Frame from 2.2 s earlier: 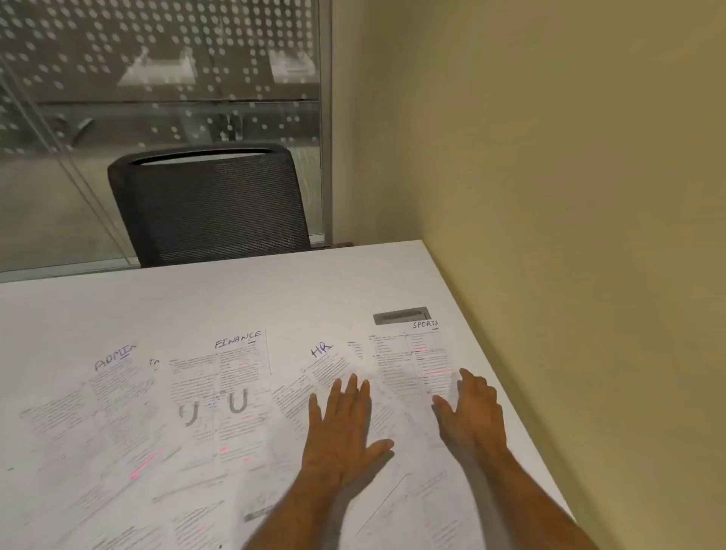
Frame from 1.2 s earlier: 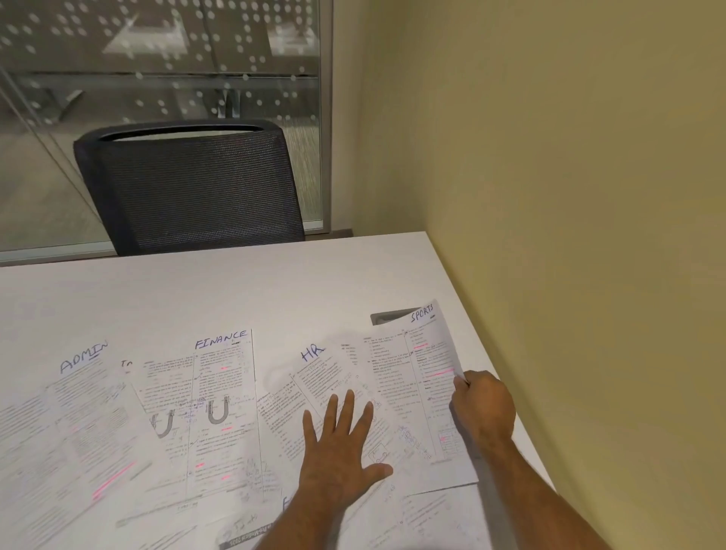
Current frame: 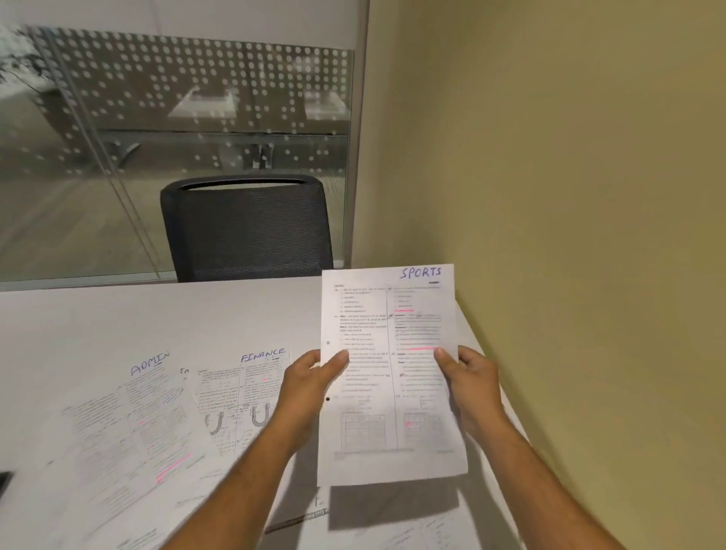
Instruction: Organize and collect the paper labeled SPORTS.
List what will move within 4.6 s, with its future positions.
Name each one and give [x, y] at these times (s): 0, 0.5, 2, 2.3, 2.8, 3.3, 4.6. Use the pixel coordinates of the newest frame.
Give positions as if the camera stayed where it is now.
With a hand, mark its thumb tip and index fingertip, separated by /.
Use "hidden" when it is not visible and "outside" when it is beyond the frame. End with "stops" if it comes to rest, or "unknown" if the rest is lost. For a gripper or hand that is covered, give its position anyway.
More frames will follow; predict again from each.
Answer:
SPORTS paper stack: [391, 374] [327, 434] [307, 444] [309, 441] [291, 443] [281, 452] [284, 445]
SPORTS sheet: [408, 377] [408, 377] [440, 363] [424, 337] hidden hidden hidden
SPORTS sheet with handwritten notes: hidden [446, 463] [446, 463] [446, 463] [446, 463] [446, 463] [444, 421]
HR sheet: [358, 436] [358, 436] [358, 436] [362, 437] [369, 440] [377, 442] [376, 478]
left hand: [346, 354]/[345, 353] [283, 428]/[285, 412] [267, 436]/[268, 420] [265, 435]/[267, 417] [246, 445]/[232, 426] [237, 450]/[231, 425] [246, 440]/[241, 418]
right hand: [435, 352]/[430, 350] [374, 404]/[370, 406] [486, 391]/[479, 389] [458, 372]/[449, 380] [342, 445]/[334, 451] [362, 507]/[389, 464] [504, 419]/[497, 422]

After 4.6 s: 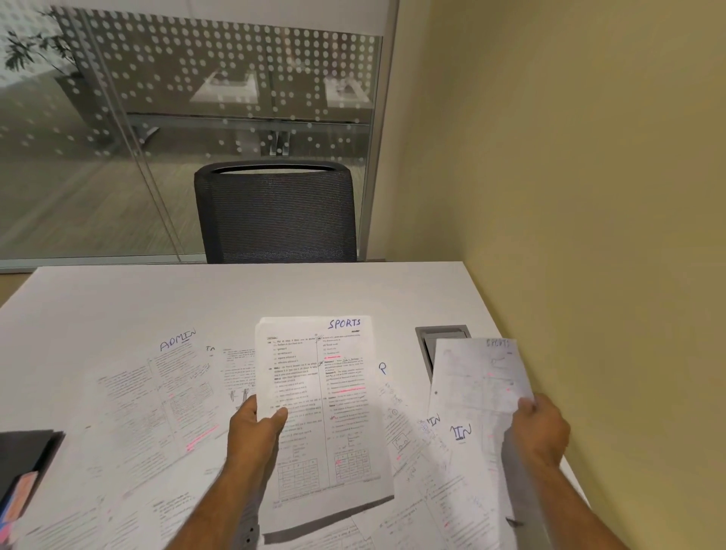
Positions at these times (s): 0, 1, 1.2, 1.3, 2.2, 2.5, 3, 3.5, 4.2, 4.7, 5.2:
SPORTS paper stack: [321, 420] [313, 425] [300, 403] [295, 402] [235, 420] [241, 421] [233, 415] [236, 415] [245, 410] [253, 418] [248, 429]
SPORTS sheet with handwritten notes: [480, 403] [320, 432] hidden hidden hidden hidden hidden hidden hidden hidden hidden
HR sheet: [411, 454] hidden hidden hidden [418, 431] [413, 435] [392, 427] [347, 442] [374, 426] [388, 481] [388, 481]
FINANCE sheet with dark banner: hidden hidden hidden hidden [362, 514] [362, 514] [351, 522] [330, 539] [330, 539] [330, 539] outside
left hand: [287, 412]/[283, 391] [254, 402]/[268, 408] [250, 408]/[248, 401] [255, 420]/[233, 398] [187, 428]/[177, 414] [195, 425]/[186, 413] [190, 420]/[178, 408] [192, 421]/[180, 410] [202, 415]/[188, 405] [212, 422]/[200, 409] [201, 434]/[189, 419]
right hand: [533, 407]/[526, 410] [367, 406]/[370, 390] [353, 399]/[353, 382] [342, 409]/[347, 386] [406, 472]/[449, 443] [389, 481]/[432, 445] [366, 485]/[408, 441] [398, 471]/[438, 439] [467, 450]/[470, 450] [397, 482]/[422, 446] [406, 511]/[406, 458]

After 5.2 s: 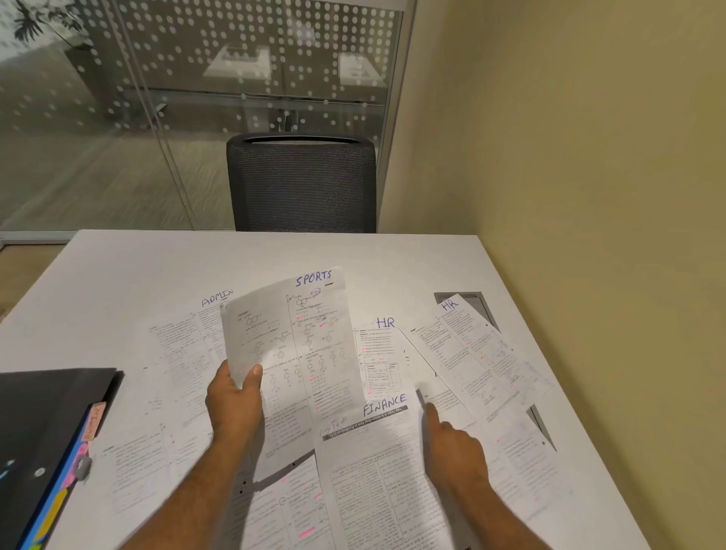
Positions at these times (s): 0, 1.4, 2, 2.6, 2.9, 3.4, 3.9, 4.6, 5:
SPORTS paper stack: [297, 365] [282, 359] [274, 353] stops
HR sheet: [383, 361] [383, 361] [383, 361] [369, 364] [375, 374] [423, 363] [419, 363] [477, 356] [496, 330]
FINANCE sheet with dark banner: [383, 476] [406, 465] [436, 444] [413, 395] stops
left hand: [259, 366]/[246, 355] [246, 361]/[234, 350] [235, 356]/[223, 346] stops
right hand: [433, 441]/[432, 398] [410, 457]/[449, 413] [436, 436]/[464, 411] [347, 475]/[353, 421] [375, 446]/[394, 409] [374, 443]/[402, 419] [369, 430]/[387, 387] [495, 402]/[508, 398] [525, 350]/[535, 338]

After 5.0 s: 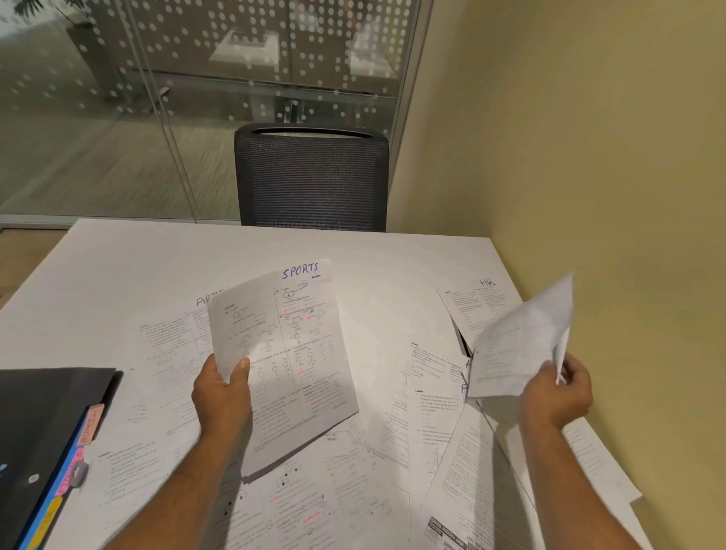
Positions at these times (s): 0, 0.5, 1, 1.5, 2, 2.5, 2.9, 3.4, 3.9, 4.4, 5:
SPORTS paper stack: [286, 358] [291, 356] [299, 354] [380, 359] [432, 356] [422, 361] [418, 365] [410, 373] [399, 372] [378, 377] [351, 380]
SPORTS sheet with pink marks: hidden hidden [126, 475] [126, 475] [200, 451] [218, 476] [190, 481] [192, 479] [202, 476] [197, 473] [155, 385]
HR sheet: [522, 346] [513, 342] [481, 374] stops
ADMIN sheet: [176, 349] [176, 349] [176, 349] [176, 349] [277, 343] [307, 349] [277, 348] [266, 350] stops
left hand: [246, 360]/[234, 349] [252, 357]/[241, 348] [258, 357]/[250, 345] [270, 401]/[246, 376] [322, 445]/[297, 387] [260, 432]/[229, 395] [239, 426]/[214, 395] [277, 460]/[275, 403] [201, 429]/[158, 404] [172, 419]/[164, 422] [131, 297]/[138, 290]
right hand: [550, 367]/[561, 354] [516, 382]/[512, 360] [398, 386]/[413, 361] [420, 370]/[418, 358] [457, 379]/[462, 367] [448, 381]/[450, 368] [442, 385]/[443, 373] [434, 389]/[436, 377] [426, 388]/[427, 376] [409, 388]/[409, 376] [391, 388]/[383, 381]

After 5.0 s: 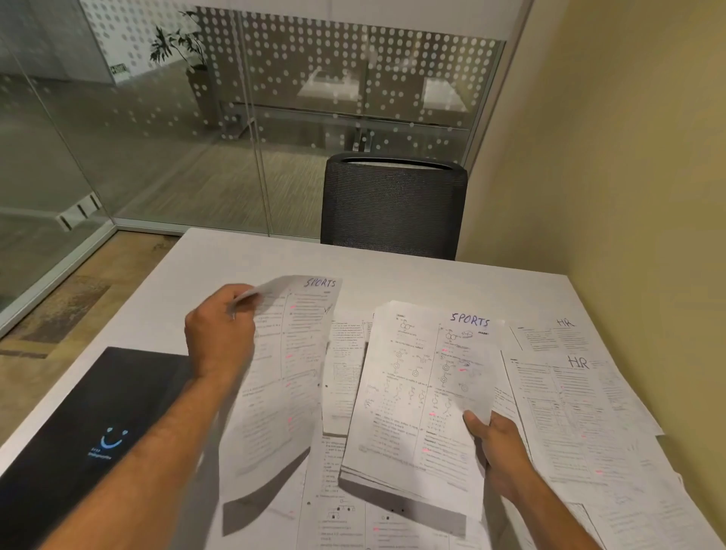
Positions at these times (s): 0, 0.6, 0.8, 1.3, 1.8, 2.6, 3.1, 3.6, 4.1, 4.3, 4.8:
SPORTS paper stack: [424, 403] [411, 404] [386, 397] [404, 386] [444, 373] [485, 373] [484, 374] [485, 379] stops
SPORTS sheet with pink marks: [278, 380] [378, 412] hidden hidden hidden hidden hidden hidden hidden hidden hidden
ADMIN sheet: hidden hidden hidden hidden hidden [345, 362] [351, 367] [304, 352] [292, 356] [291, 352] [297, 358]
left hand: [252, 300]/[258, 295] [318, 320]/[315, 312] [337, 326]/[311, 298] [359, 372]/[338, 335] [337, 400]/[311, 378] [385, 441]/[373, 392] [356, 424]/[343, 393] [295, 400]/[244, 371] [278, 407]/[234, 397] [277, 408]/[233, 394] [275, 416]/[241, 395]
right hand: [466, 418]/[457, 409] [431, 415]/[422, 410] [452, 376]/[423, 390] [430, 410]/[441, 388] [478, 402]/[479, 384] [504, 409]/[519, 394] [504, 408]/[516, 395] [503, 413]/[517, 398] [500, 414]/[514, 400] stops

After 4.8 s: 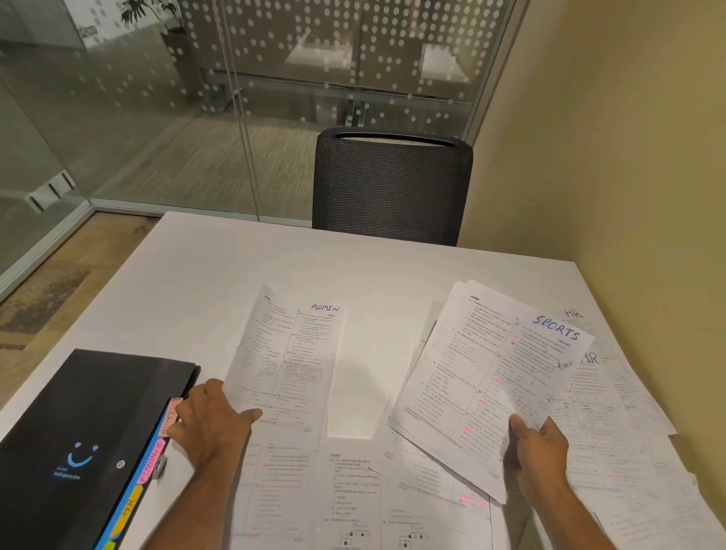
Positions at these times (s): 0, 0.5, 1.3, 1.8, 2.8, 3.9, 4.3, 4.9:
SPORTS paper stack: [489, 383] [490, 385] [498, 386] [496, 382] [496, 360] [481, 362] [435, 385] [437, 357]
SPORTS sheet with graph: hidden [331, 422] [331, 422] [331, 422] [359, 409] [417, 383] [421, 410] hidden
ADMIN sheet: [286, 369] [314, 363] [280, 357] [262, 387] [258, 368] stops
left hand: [265, 424]/[226, 402] [265, 379]/[269, 380] [216, 386]/[220, 387] [216, 402]/[195, 370] [353, 413]/[367, 373] [457, 314]/[449, 305] [480, 312]/[465, 289] [378, 334]/[366, 320]
right hand: [510, 421]/[522, 405] [514, 422]/[525, 406] [521, 424]/[532, 407] [519, 418]/[532, 402] [517, 394]/[529, 377] [494, 393]/[492, 375] [474, 394]/[469, 382] [483, 396]/[480, 373]

